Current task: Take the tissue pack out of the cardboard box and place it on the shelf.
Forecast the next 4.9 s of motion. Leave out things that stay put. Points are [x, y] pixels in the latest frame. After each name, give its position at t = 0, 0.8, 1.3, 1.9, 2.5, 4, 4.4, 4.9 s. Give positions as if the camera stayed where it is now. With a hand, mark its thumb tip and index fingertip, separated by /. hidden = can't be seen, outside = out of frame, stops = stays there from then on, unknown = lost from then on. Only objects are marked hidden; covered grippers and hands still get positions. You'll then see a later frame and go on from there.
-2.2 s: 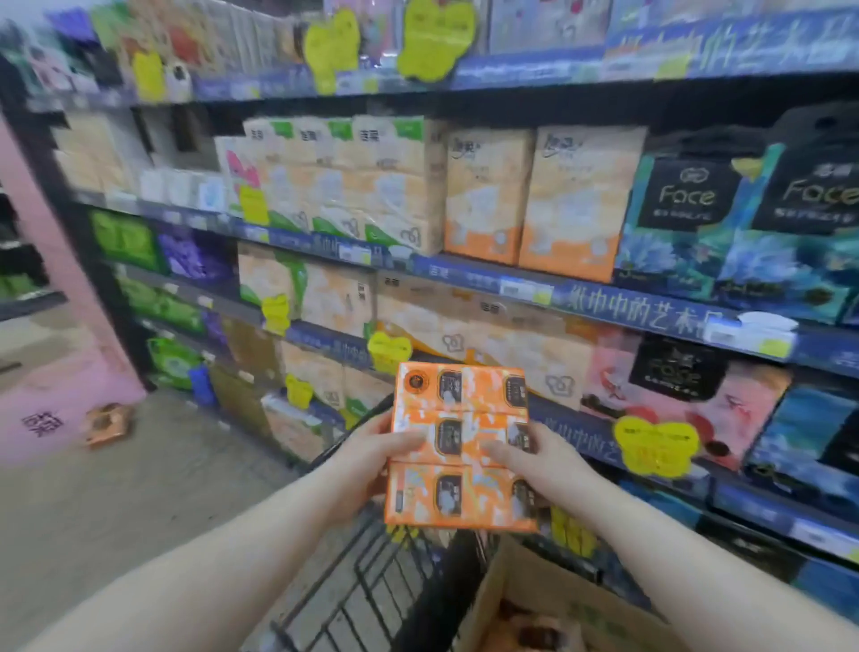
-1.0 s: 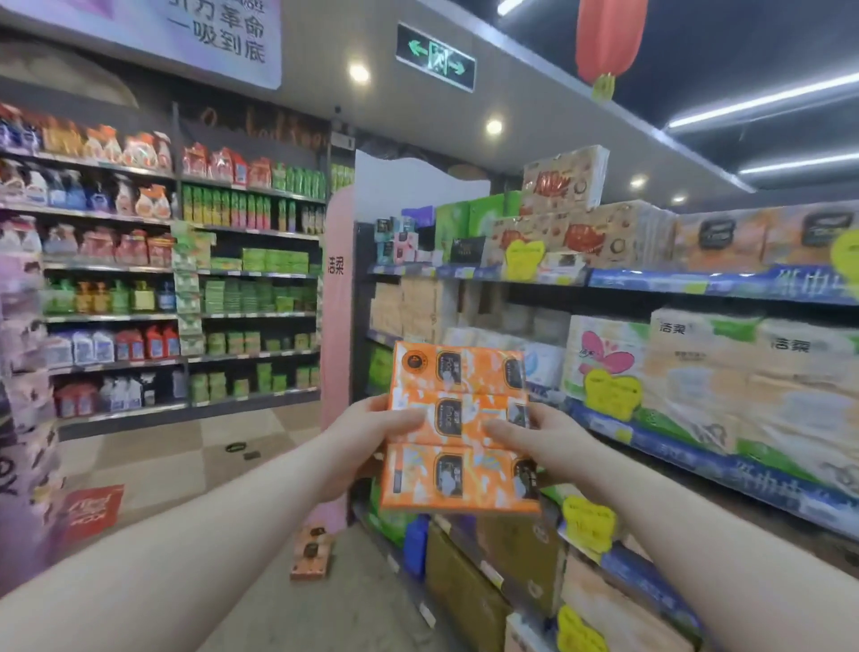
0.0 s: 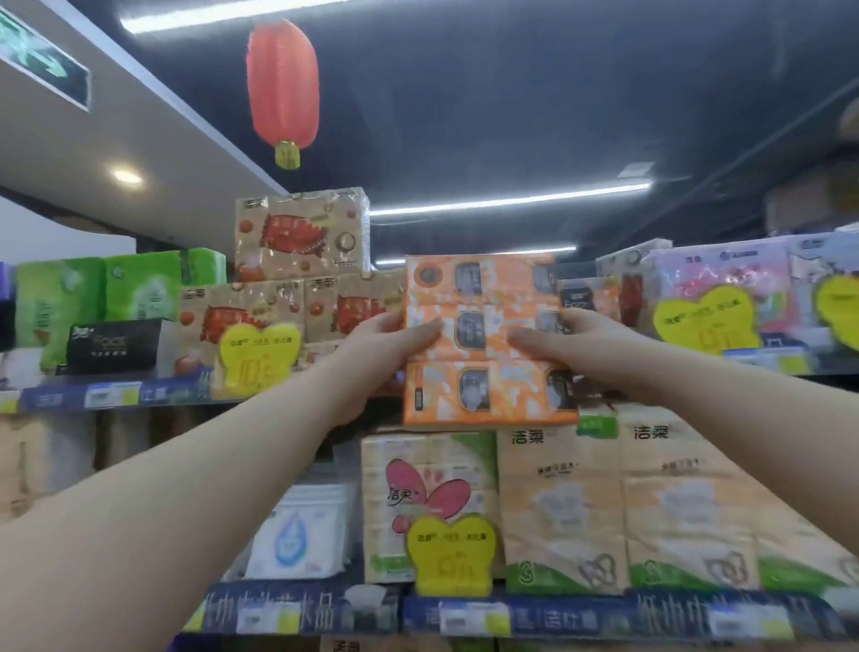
orange Face tissue pack: [487, 340] [538, 292] [538, 297] [523, 302] [505, 309] [500, 318] [499, 319] [503, 309]
left hand: [442, 328]/[441, 325] [518, 284]/[480, 256] [567, 308]/[522, 257] [521, 275]/[531, 275] [498, 284]/[473, 271] [445, 258]/[431, 284] [461, 267]/[431, 256] [501, 293]/[478, 257]
right hand: [503, 333]/[516, 333] [548, 284]/[551, 286] [520, 270]/[540, 277] [542, 235]/[543, 275] [531, 302]/[537, 274] [513, 303]/[523, 276] [511, 299]/[522, 263] [533, 303]/[530, 276]

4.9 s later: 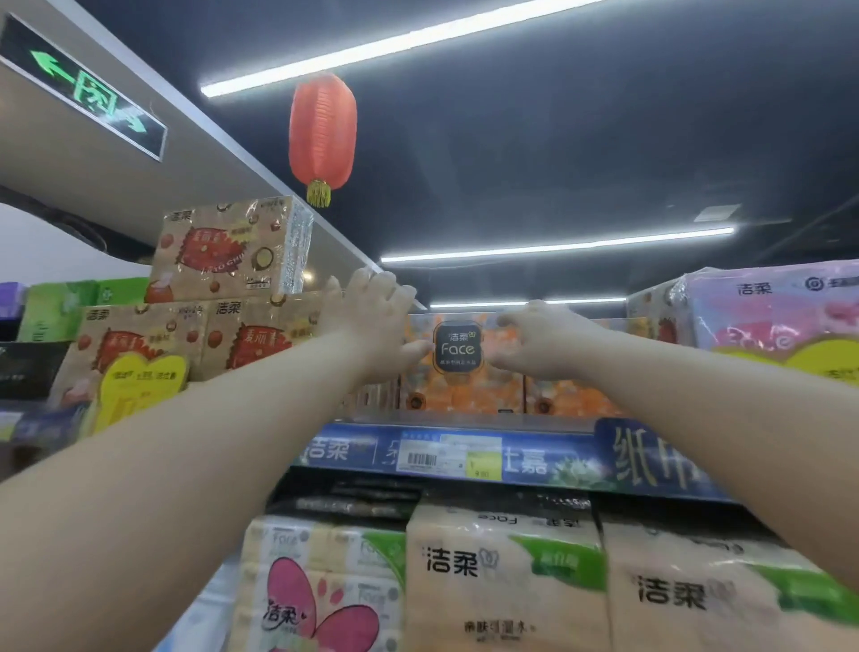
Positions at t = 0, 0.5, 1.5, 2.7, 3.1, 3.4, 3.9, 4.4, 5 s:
left hand: [434, 335]/[412, 283] [420, 475]/[396, 370] unknown
right hand: [484, 352]/[492, 314] [550, 469]/[579, 386] unknown

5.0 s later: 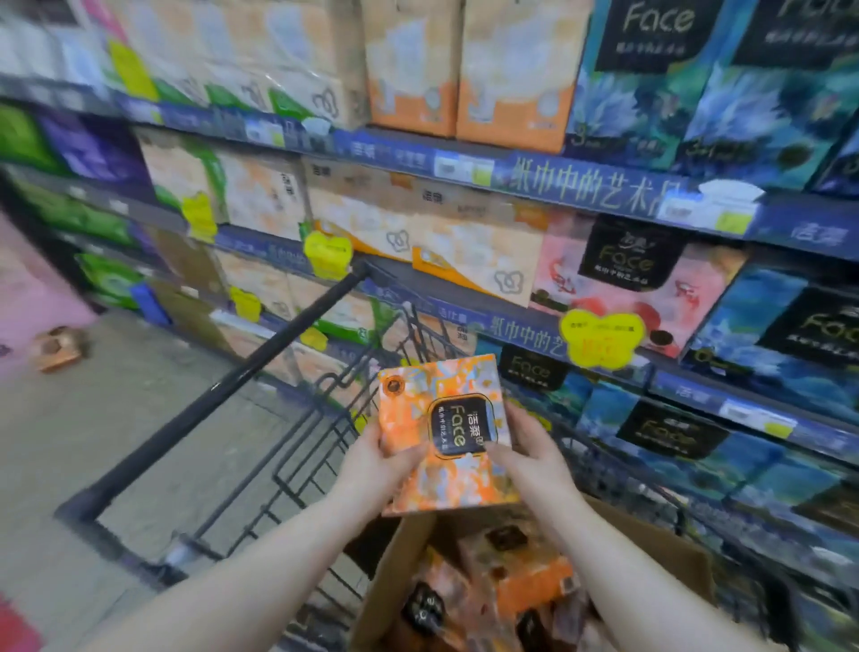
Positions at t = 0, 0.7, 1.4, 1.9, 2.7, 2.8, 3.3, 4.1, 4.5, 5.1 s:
orange Face tissue pack: [446, 434] outside outside outside outside outside outside outside outside outside
left hand: [425, 447]/[404, 424] outside outside outside outside outside outside outside outside outside
right hand: [490, 444]/[496, 399] outside outside outside outside outside outside outside outside outside

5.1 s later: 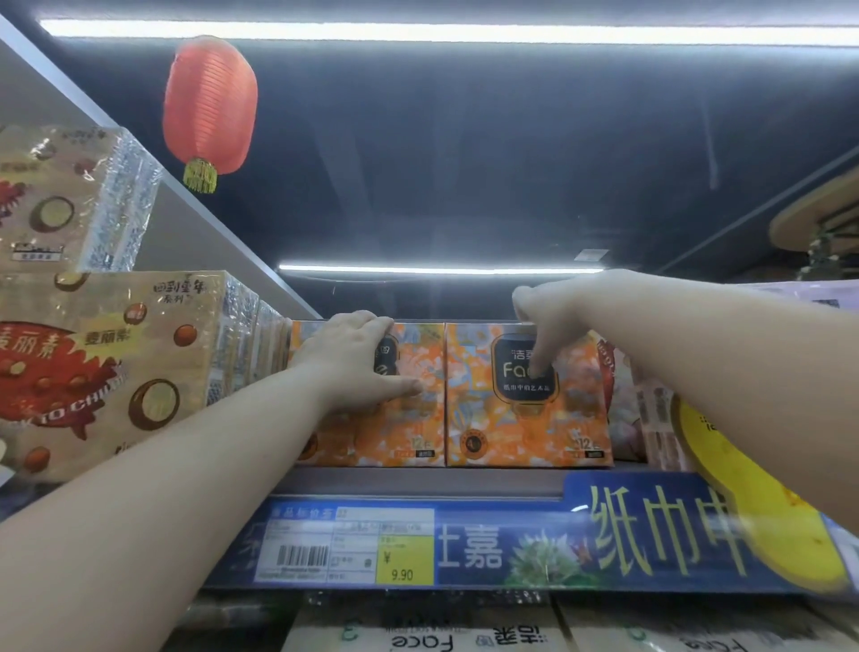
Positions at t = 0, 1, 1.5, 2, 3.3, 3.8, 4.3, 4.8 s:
left hand: [425, 379]/[396, 310] [421, 378]/[390, 307] [417, 344]/[387, 319] [537, 427]/[480, 381] unknown
right hand: [530, 377]/[520, 319] [500, 369]/[482, 310] [500, 348]/[493, 306] [713, 446]/[667, 372] unknown

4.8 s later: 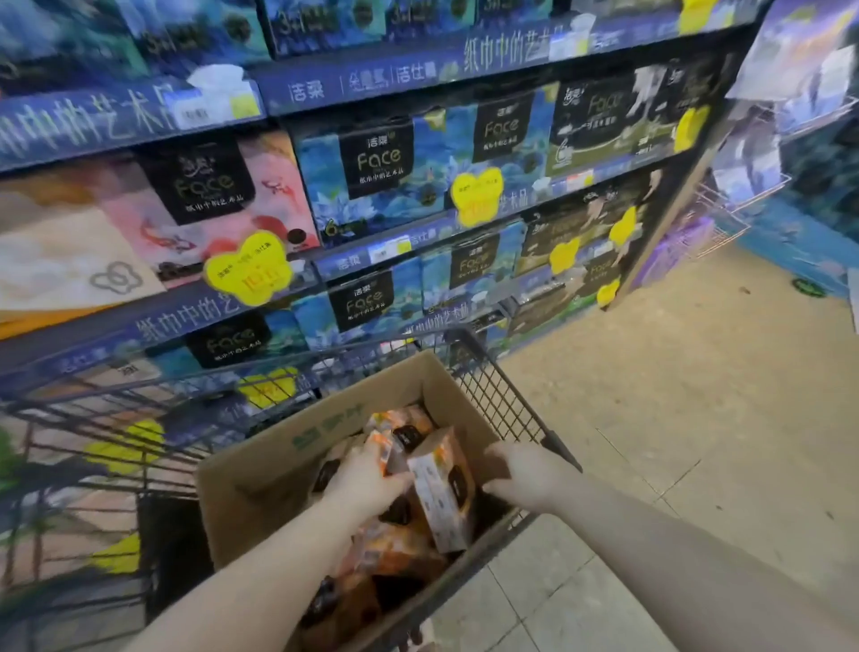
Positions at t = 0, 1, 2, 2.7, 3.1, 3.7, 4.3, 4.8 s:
orange Face tissue pack: [443, 489] [441, 486] [313, 435] hidden hidden hidden hidden hidden
left hand: [412, 473]/[391, 456] [432, 470]/[390, 471] [247, 444]/[231, 449] unknown
right hand: [481, 482]/[482, 446] [448, 472]/[452, 449] [300, 397]/[300, 377] unknown

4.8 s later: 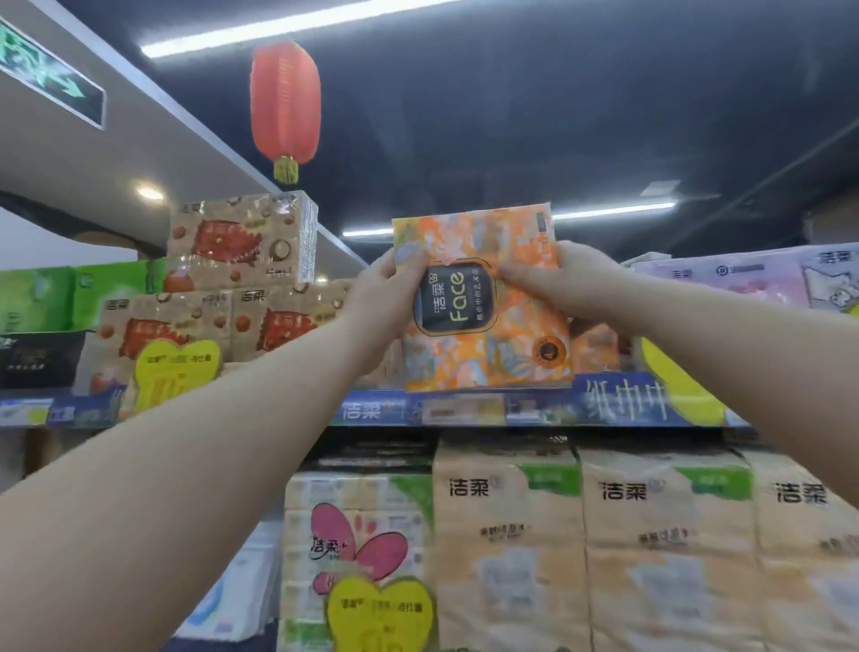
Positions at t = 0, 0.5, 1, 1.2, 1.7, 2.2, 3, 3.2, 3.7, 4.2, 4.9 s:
orange Face tissue pack: [482, 298] [477, 318] [471, 316] [477, 304] [474, 333] [453, 334] [455, 333] [447, 324] [447, 324] [447, 324] hidden
left hand: [425, 249]/[436, 261] [468, 297]/[423, 289] [467, 307]/[442, 282] [479, 290]/[459, 256] [419, 267]/[393, 269] [411, 262]/[388, 276] [441, 299]/[419, 278] [453, 325]/[428, 284] [478, 458]/[443, 401] outside unknown
right hand: [494, 260]/[506, 271] [484, 290]/[502, 296] [476, 285]/[497, 227] [465, 285]/[474, 206] [479, 324]/[480, 287] [458, 326]/[462, 287] [467, 317]/[471, 270] [481, 326]/[480, 281] [546, 454]/[551, 389] outside unknown

